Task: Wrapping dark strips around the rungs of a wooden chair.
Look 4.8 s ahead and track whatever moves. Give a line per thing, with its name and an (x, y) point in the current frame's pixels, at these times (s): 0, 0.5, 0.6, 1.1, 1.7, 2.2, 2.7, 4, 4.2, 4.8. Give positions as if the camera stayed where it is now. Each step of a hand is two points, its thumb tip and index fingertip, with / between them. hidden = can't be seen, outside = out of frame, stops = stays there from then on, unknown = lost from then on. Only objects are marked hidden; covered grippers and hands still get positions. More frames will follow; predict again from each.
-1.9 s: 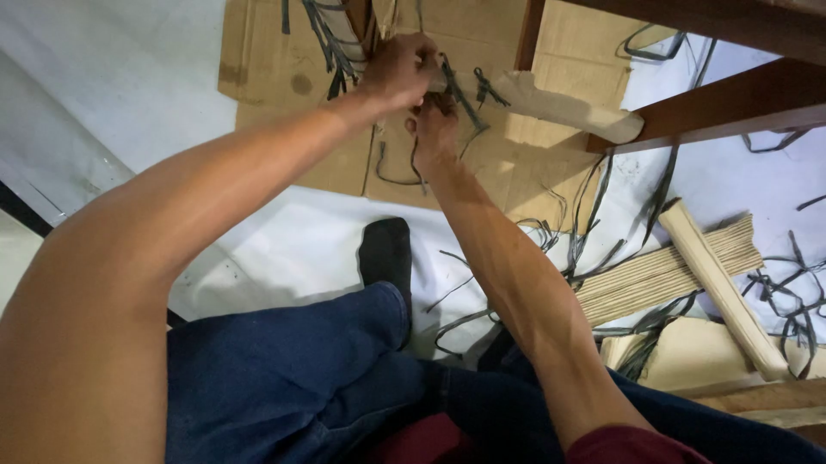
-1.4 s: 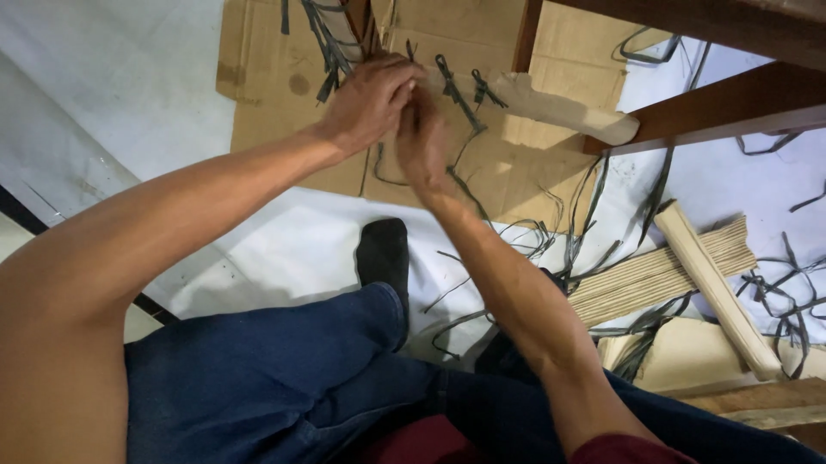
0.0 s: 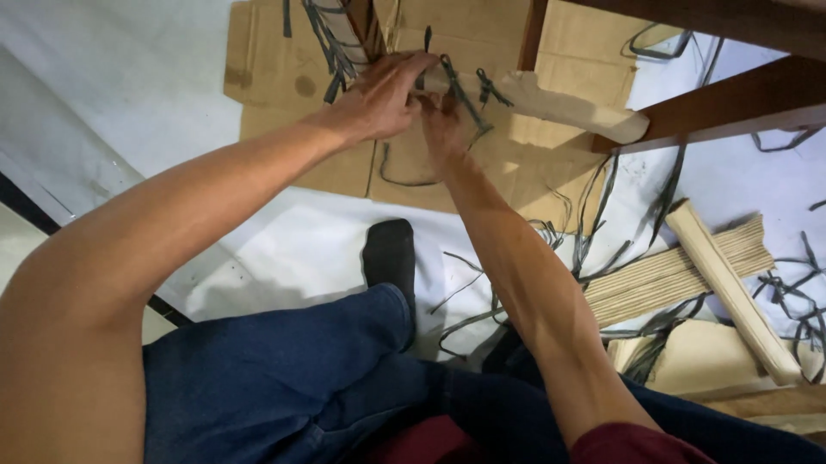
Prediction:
short dark strip: (421, 80) (420, 94) (417, 95) (406, 101) (413, 92) (412, 100) (425, 81) (430, 87) (429, 91) (417, 84)
left hand: (414, 100)/(434, 55) (414, 79)/(426, 69) (419, 76)/(425, 65) (410, 88)/(402, 84) (408, 111)/(400, 110) (399, 111)/(403, 109) (410, 134)/(410, 132) (408, 129)/(400, 119) (416, 115)/(413, 111) (422, 90)/(411, 64)
right hand: (430, 95)/(428, 89) (413, 114)/(408, 117) (408, 125)/(402, 123) (393, 141)/(393, 133) (397, 151)/(394, 141) (422, 98)/(409, 83) (436, 29)/(443, 27) (439, 53)/(443, 58) (444, 48)/(448, 52) (439, 42)/(445, 44)

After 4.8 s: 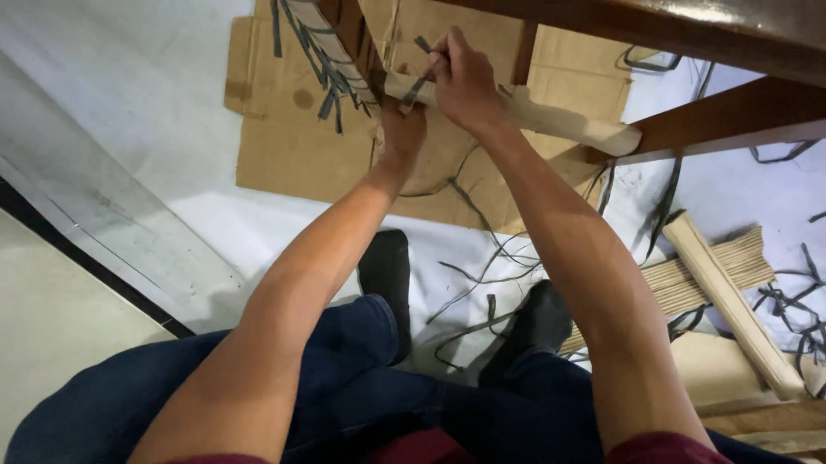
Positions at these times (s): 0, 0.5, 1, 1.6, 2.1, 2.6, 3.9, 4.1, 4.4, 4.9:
left hand: (418, 99)/(407, 74) (418, 110)/(423, 117) (398, 131)/(395, 133) (397, 89)/(394, 92) (417, 103)/(416, 100) (406, 103)/(409, 110) (400, 107)/(399, 112) (400, 107)/(400, 109) (405, 112)/(394, 108) (411, 107)/(400, 104)
right hand: (433, 52)/(439, 54) (430, 48)/(434, 53) (413, 69)/(413, 69) (412, 90)/(414, 88) (418, 92)/(423, 96) (426, 104)/(421, 96) (422, 80)/(427, 74) (420, 83)/(424, 76) (420, 76)/(432, 75) (424, 81)/(427, 70)

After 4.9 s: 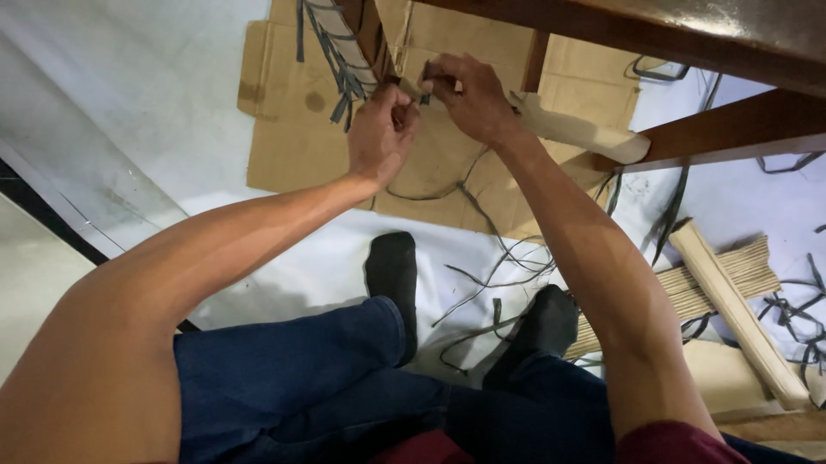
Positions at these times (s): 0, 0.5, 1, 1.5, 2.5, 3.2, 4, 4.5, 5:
left hand: (414, 110)/(403, 106) (424, 88)/(415, 93) (417, 102)/(414, 97) (422, 103)/(418, 90) (413, 90)/(412, 79) (418, 93)/(428, 81) (422, 90)/(419, 80) (415, 94)/(419, 72) (396, 192)/(403, 173)
right hand: (427, 83)/(430, 73) (424, 97)/(423, 87) (421, 85)/(424, 87) (426, 90)/(427, 87) (431, 95)/(430, 88) (441, 94)/(440, 88) (436, 101)/(439, 93) (438, 101)/(441, 86) (520, 141)/(525, 127)

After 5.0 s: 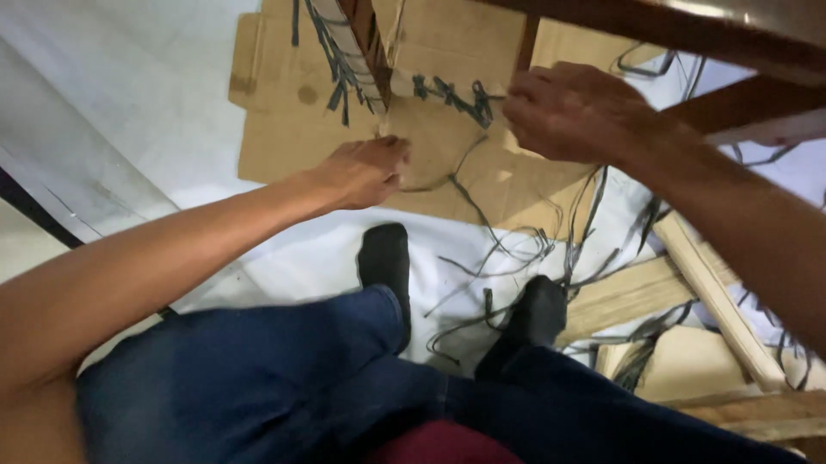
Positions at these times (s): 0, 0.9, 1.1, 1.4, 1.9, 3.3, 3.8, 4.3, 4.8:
dark strip: (471, 204) (471, 204) (477, 227) (495, 231) (545, 186) (511, 163) (552, 89) (568, 61) (569, 74)
left hand: (393, 175)/(400, 156) (437, 234)/(452, 217) (443, 237)/(460, 221) (449, 245)/(473, 223) (479, 192)/(515, 182) (547, 86)/(543, 80) (548, 85)/(538, 82) (555, 98)/(553, 88) (549, 89)/(546, 83)
right hand: (517, 123)/(521, 110) (528, 257)/(525, 234) (528, 257)/(523, 231) (530, 253)/(530, 221) (556, 210)/(553, 211) (507, 137)/(496, 147) (537, 119)/(526, 128) (560, 54)/(558, 62) (572, 72)/(569, 83)

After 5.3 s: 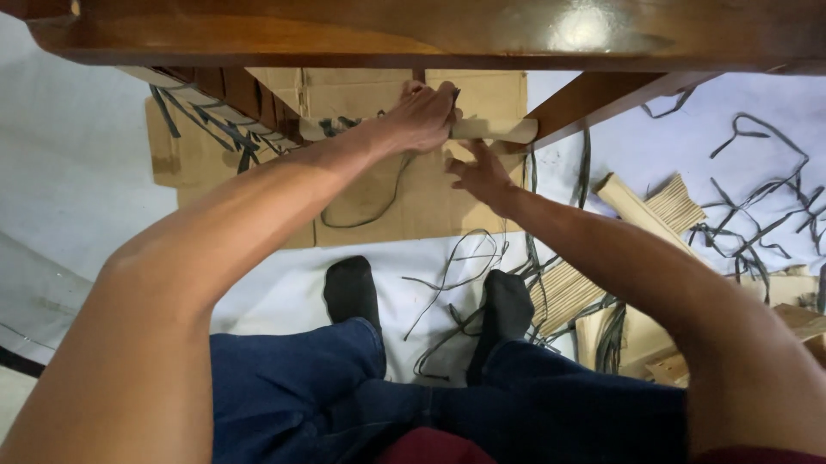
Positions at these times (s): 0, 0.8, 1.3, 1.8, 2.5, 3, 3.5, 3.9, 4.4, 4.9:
dark strip: (454, 110) (452, 133) (450, 130) (444, 135) (439, 133) stops
left hand: (451, 115)/(441, 116) (450, 111)/(441, 110) (438, 120)/(431, 119) (441, 144)/(442, 139) (438, 148)/(438, 145) (436, 147)/(435, 144) (431, 133)/(432, 132) (435, 142)/(429, 138) (432, 135)/(423, 135) (431, 135)/(425, 136)
right hand: (449, 165)/(457, 137) (456, 149)/(459, 166) (447, 159)/(457, 164) (447, 141)/(451, 145) (447, 142)/(448, 140) (451, 138)/(446, 133) (447, 124)/(449, 126) (440, 138)/(439, 133) stops

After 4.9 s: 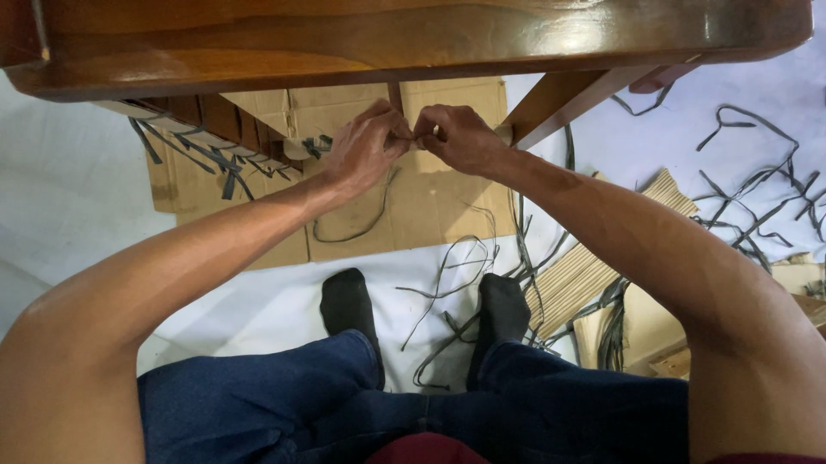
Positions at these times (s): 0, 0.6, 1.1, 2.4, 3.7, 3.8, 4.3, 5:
left hand: (409, 142)/(403, 143) (406, 136)/(398, 136) (413, 133)/(404, 131) (407, 142)/(409, 147) (413, 151)/(408, 148) (415, 152)/(407, 148) (417, 153)/(406, 146) (415, 143)/(421, 125)
right hand: (419, 141)/(423, 138) (421, 144)/(421, 142) (418, 144)/(424, 141) (420, 134)/(426, 140) (438, 150)/(420, 140) (441, 152)/(421, 140) (444, 155)/(425, 146) (447, 148)/(428, 133)

